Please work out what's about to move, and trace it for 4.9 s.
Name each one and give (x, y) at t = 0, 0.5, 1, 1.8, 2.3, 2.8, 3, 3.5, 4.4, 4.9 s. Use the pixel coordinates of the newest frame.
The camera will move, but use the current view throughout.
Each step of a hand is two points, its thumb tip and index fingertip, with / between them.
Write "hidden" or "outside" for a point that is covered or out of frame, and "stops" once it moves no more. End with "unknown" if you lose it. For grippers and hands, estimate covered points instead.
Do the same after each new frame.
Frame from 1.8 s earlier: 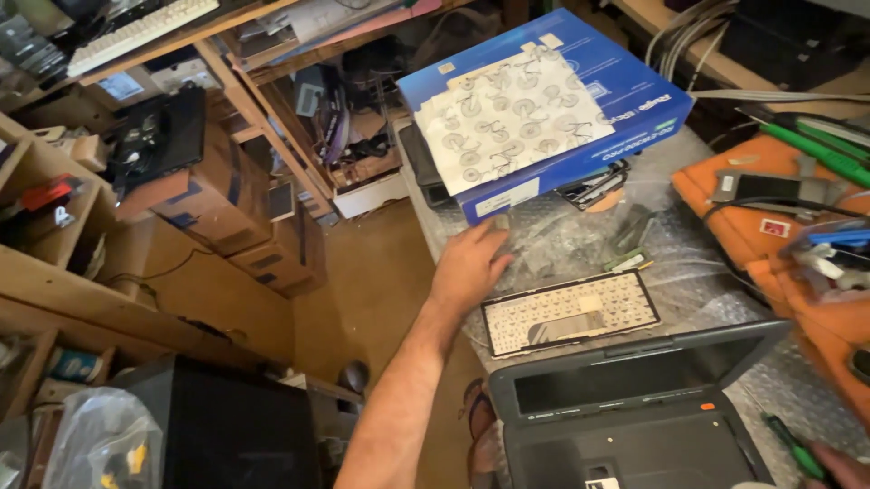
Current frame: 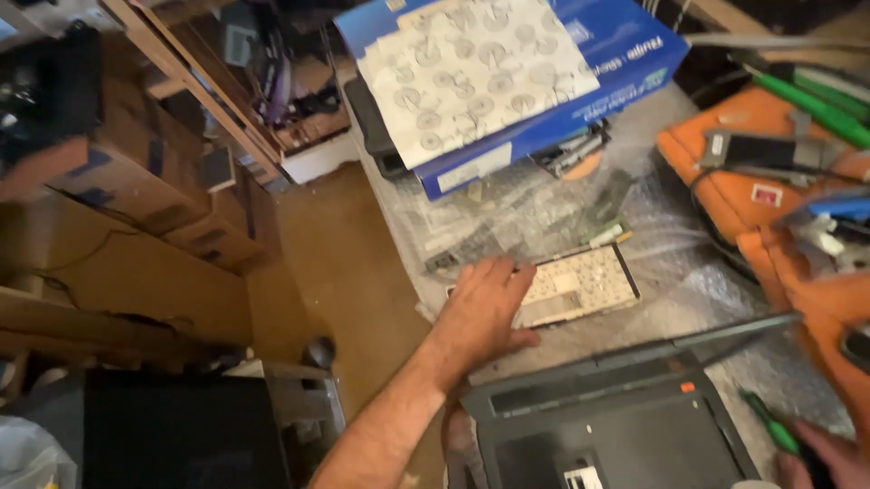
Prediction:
black laptop keyboard with silver back: (551, 292) (539, 282) (427, 282) outside outside outside outside outside outside outside
left hand: (535, 341)/(530, 272) (511, 293)/(498, 293) (372, 360)/(364, 357) outside outside outside outside outside outside outside
right hand: (782, 449)/(786, 413) (780, 448)/(787, 415) (786, 478)/(806, 435) outside outside outside outside outside outside outside

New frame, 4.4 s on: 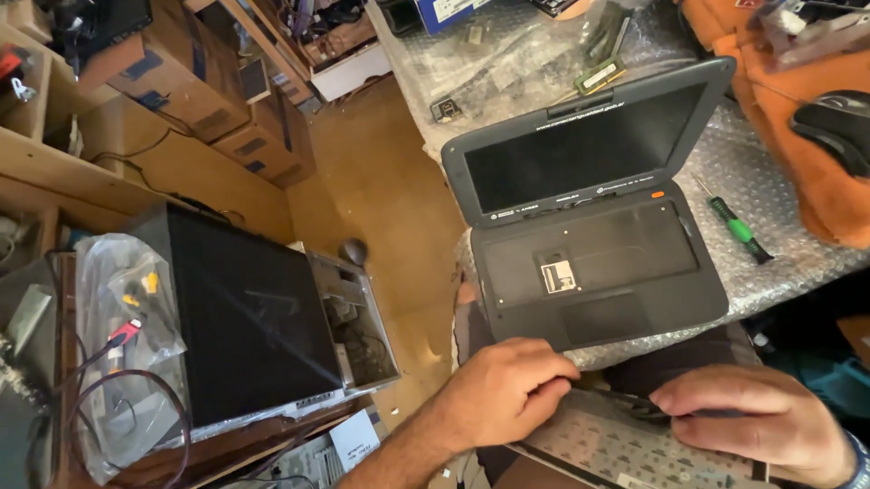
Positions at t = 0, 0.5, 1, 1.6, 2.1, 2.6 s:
black laptop keyboard with silver back: (625, 443) (631, 415) (604, 300) (614, 289) (613, 303) (615, 277)
left hand: (565, 384)/(573, 381) (582, 378)/(584, 379) (617, 339)/(611, 341) (626, 334)/(636, 317) (622, 348)/(638, 322) (623, 330)/(621, 322)
right hand: (703, 453)/(677, 431) (702, 393)/(687, 374) (690, 347)/(670, 318) (725, 299)/(677, 291) (729, 295)/(683, 283) (765, 323)/(653, 314)

